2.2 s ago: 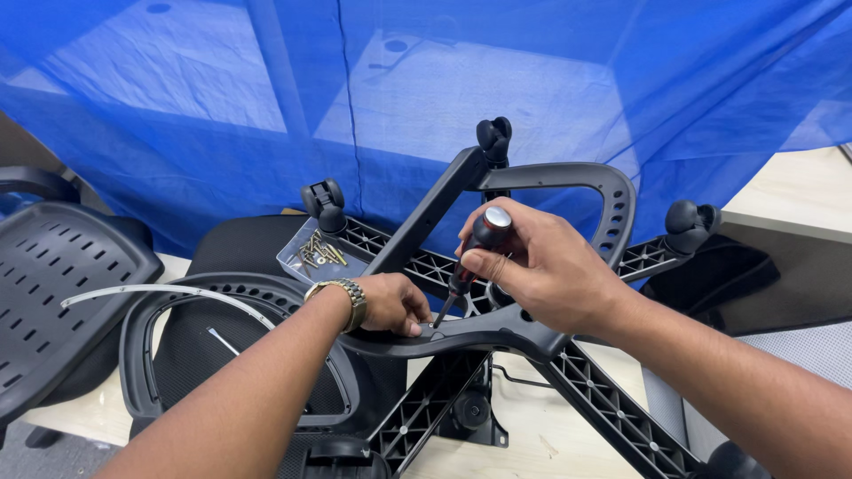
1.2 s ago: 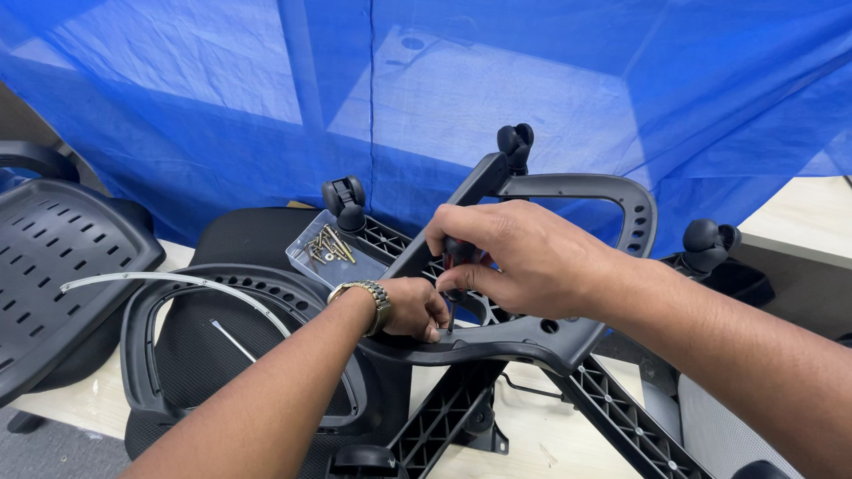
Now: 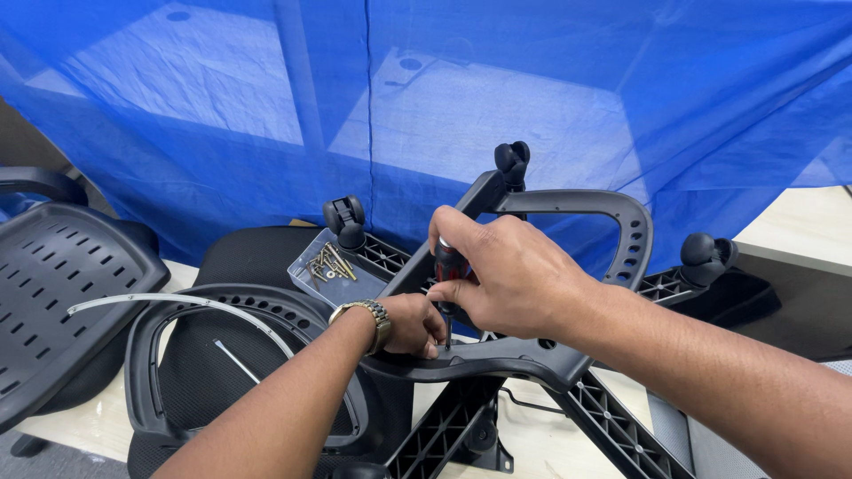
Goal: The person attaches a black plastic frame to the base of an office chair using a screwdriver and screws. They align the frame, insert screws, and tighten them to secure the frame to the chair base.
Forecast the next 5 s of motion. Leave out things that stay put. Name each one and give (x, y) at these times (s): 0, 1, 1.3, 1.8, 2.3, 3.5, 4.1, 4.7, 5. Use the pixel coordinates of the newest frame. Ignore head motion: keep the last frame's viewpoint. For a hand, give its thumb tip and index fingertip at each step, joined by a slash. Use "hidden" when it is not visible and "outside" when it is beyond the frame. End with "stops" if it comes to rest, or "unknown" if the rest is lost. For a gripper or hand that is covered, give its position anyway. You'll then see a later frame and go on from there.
red and black screwdriver: (449, 282) (435, 282) (406, 275) (362, 287) (308, 288) (330, 272) (327, 278) (304, 279) (356, 276)
black plastic armrest frame: (535, 354) (525, 359) (498, 361) (472, 364) (479, 347) (471, 343) (470, 346) (468, 354) (478, 341)
left hand: (435, 359)/(441, 351) (339, 279)/(375, 311) (367, 300)/(381, 324) (367, 300)/(383, 326) (371, 315)/(380, 325) (371, 303)/(379, 324) (375, 303)/(381, 328) (375, 305)/(385, 333) (376, 310)/(385, 337)
right hand: (439, 297)/(442, 245) (436, 281)/(446, 252) (400, 285)/(410, 255) (358, 309)/(359, 277) (306, 308)/(294, 289) (325, 291)/(334, 273) (312, 269)/(323, 251) (270, 254)/(301, 253) (332, 261)/(372, 250)

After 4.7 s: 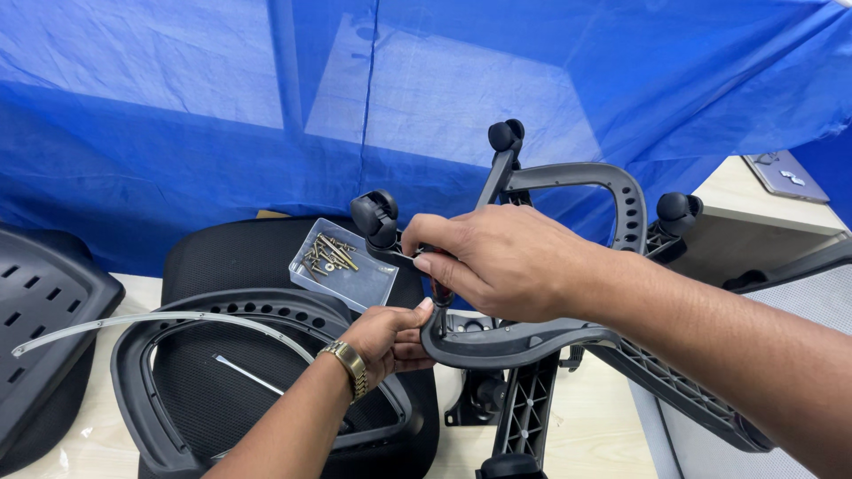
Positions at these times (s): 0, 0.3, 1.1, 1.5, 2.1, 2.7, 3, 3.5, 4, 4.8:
red and black screwdriver: (439, 285) (460, 275) (512, 247) (560, 269) (600, 236) (656, 242) (656, 243) (651, 247) (629, 238) (629, 235)
black plastic armrest frame: (559, 331) (569, 318) (577, 322) (571, 319) (590, 321) (607, 319) (594, 319) stops
left hand: (429, 300)/(439, 326) (432, 305)/(441, 330) (434, 301)/(440, 328) (438, 328)/(426, 313) (430, 325)/(410, 305) (571, 309)/(540, 302) (560, 314)/(530, 303) (560, 318)/(534, 302) (558, 317)/(535, 308) (555, 318)/(530, 309)
right hand: (409, 263)/(415, 258) (438, 262)/(466, 246) (509, 205)/(552, 241) (578, 232)/(587, 260) (626, 229)/(615, 242) (668, 224)/(656, 223) (663, 231)/(652, 228) (646, 237)/(648, 236) (612, 252)/(615, 225) (617, 250)/(620, 227)

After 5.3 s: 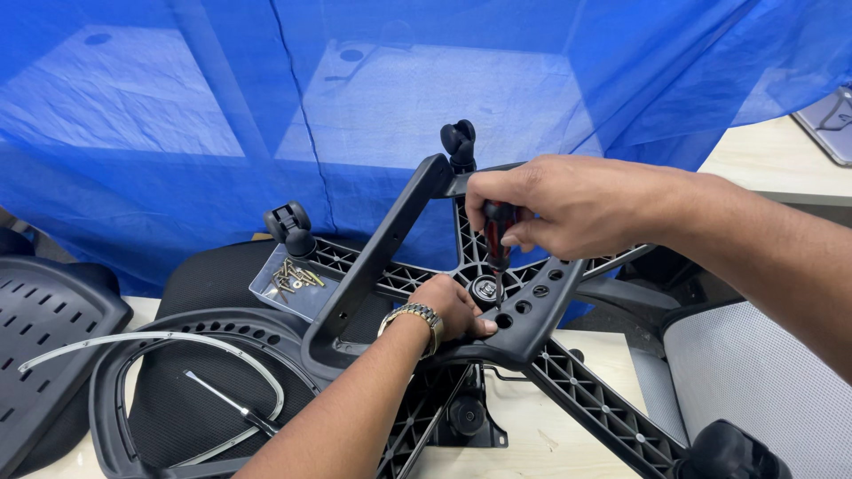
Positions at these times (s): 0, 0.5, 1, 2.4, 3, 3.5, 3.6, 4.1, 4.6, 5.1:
red and black screwdriver: (497, 249) (487, 241) (500, 238) (289, 313) (354, 331) (326, 308) (310, 309) (227, 326) (296, 395) (263, 279)
black plastic armrest frame: (506, 338) (504, 338) (500, 340) (392, 348) stops
clear plastic box of screws: (294, 285) (294, 285) (294, 285) (294, 285) (332, 283) (325, 265) (325, 265) (258, 286) (241, 321) (245, 329)
left hand: (493, 333)/(472, 324) (491, 333)/(469, 325) (493, 330)/(469, 321) (287, 322)/(299, 295) (257, 336)/(292, 301) (274, 305)/(272, 293) (275, 287)/(267, 285) (231, 289)/(233, 288) (212, 319)/(221, 291) (211, 321)/(225, 295)
right hand: (507, 247)/(478, 228) (468, 266)/(487, 222) (459, 230)/(517, 217) (269, 327)/(270, 344) (353, 354)/(365, 348) (324, 320)/(335, 309) (308, 323)/(315, 310) (223, 348)/(226, 337) (260, 319)/(271, 302) (257, 295)/(261, 291)

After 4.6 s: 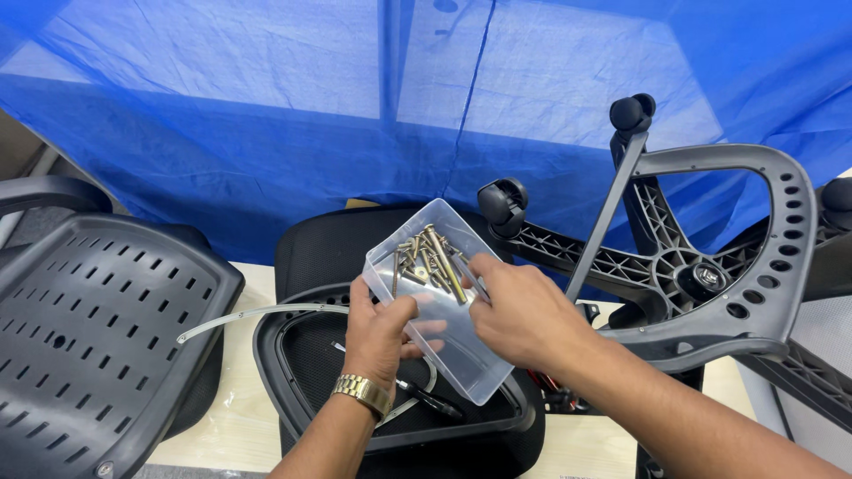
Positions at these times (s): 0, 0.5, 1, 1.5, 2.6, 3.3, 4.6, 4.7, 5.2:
red and black screwdriver: (535, 373) (460, 256) (454, 258) (445, 259) (436, 274) (524, 278) (600, 278) (612, 278) (745, 288)
clear plastic box of screws: (443, 299) (450, 307) (456, 306) (456, 305) (450, 310) (385, 292) (414, 263) (414, 261) (427, 253)
left hand: (418, 297)/(391, 268) (417, 299)/(401, 272) (416, 299)/(402, 271) (415, 298)/(400, 268) (409, 301)/(399, 272) (349, 301)/(340, 286) (393, 257)/(347, 254) (377, 249)/(341, 241) (511, 267)/(442, 228)
right hand: (478, 298)/(473, 280) (458, 273)/(454, 268) (461, 276)/(447, 265) (464, 271)/(455, 266) (442, 286)/(453, 274) (462, 246)/(463, 247) (545, 233)/(543, 232) (555, 233)/(548, 230) (659, 238)/(661, 247)

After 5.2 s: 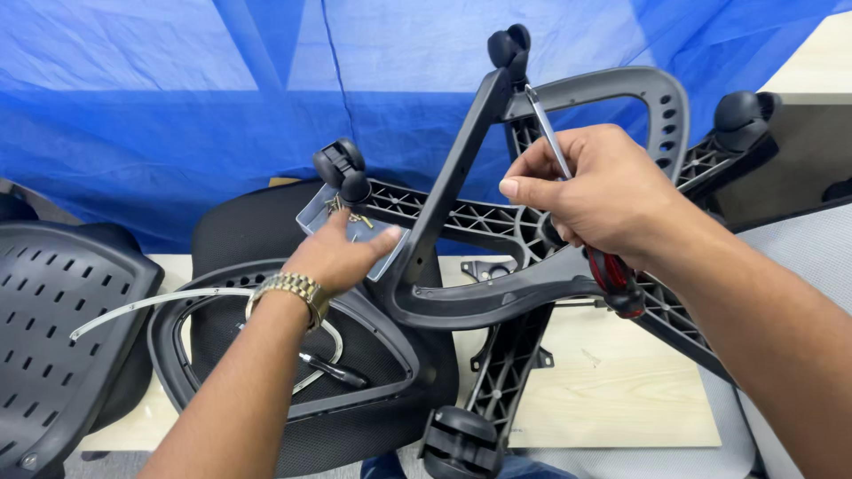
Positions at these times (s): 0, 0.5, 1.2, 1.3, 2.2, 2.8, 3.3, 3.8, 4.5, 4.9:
red and black screwdriver: (588, 226) (762, 185) (729, 184) (729, 182) (650, 135) (634, 130) (632, 129) (632, 129) (644, 126) (645, 124)
black plastic armrest frame: (566, 273) (603, 263) (610, 266) (606, 268) (584, 273) stops
left hand: (403, 229)/(345, 198) (442, 254)/(392, 214) (611, 198)/(604, 184) (631, 187)/(618, 172) (626, 187)/(621, 182) stops
right hand: (500, 183)/(512, 193) (674, 153)/(676, 156) (666, 157)/(665, 162) (662, 158)/(664, 162) (635, 174)/(635, 167) (630, 178)/(641, 173) (632, 176)/(633, 172) (632, 179)/(643, 176) (635, 175)/(641, 170) (635, 174)/(646, 164)

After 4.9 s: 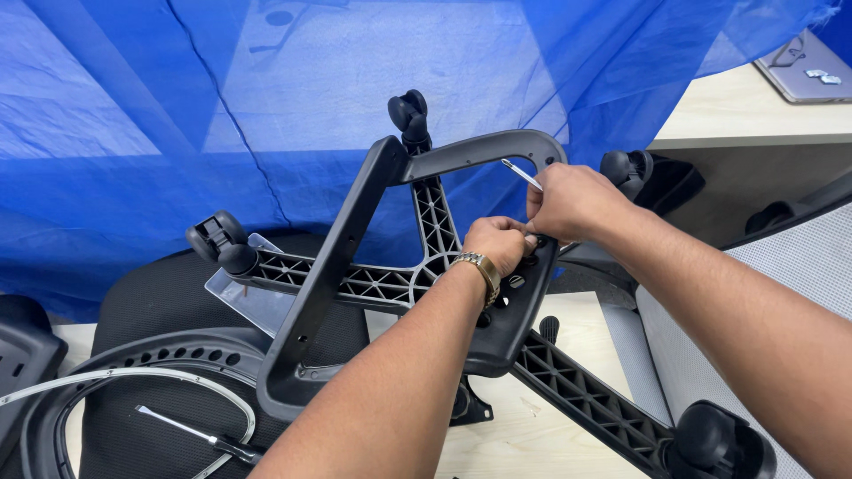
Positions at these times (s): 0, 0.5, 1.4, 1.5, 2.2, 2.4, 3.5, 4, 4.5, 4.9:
red and black screwdriver: (537, 184) (532, 187) (522, 227) (538, 207) (615, 199) (608, 201) (591, 145) (588, 152) (598, 146) (595, 157)
black plastic armrest frame: (498, 331) (497, 334) (496, 321) (495, 320) (495, 322) (494, 321) (495, 326) (495, 328) (490, 333) (479, 338)
small metal screw: hidden hidden hidden (528, 226) (523, 225) (521, 224) (525, 228) (525, 230) (527, 234) (522, 252)
left hand: (535, 241)/(531, 234) (535, 243)/(529, 235) (530, 235)/(526, 238) (532, 233)/(527, 229) (525, 234)/(519, 228) (526, 233)/(519, 228) (527, 240)/(526, 237) (529, 240)/(529, 238) (529, 243)/(529, 244) (523, 270)/(510, 266)
right hand: (531, 233)/(542, 223) (540, 229)/(538, 223) (536, 239)/(550, 234) (541, 230)/(556, 225) (605, 161)/(581, 181) (596, 207)/(571, 169) (586, 111)/(609, 89) (579, 121)/(602, 97) (593, 112)/(612, 88) (587, 127)/(601, 100)

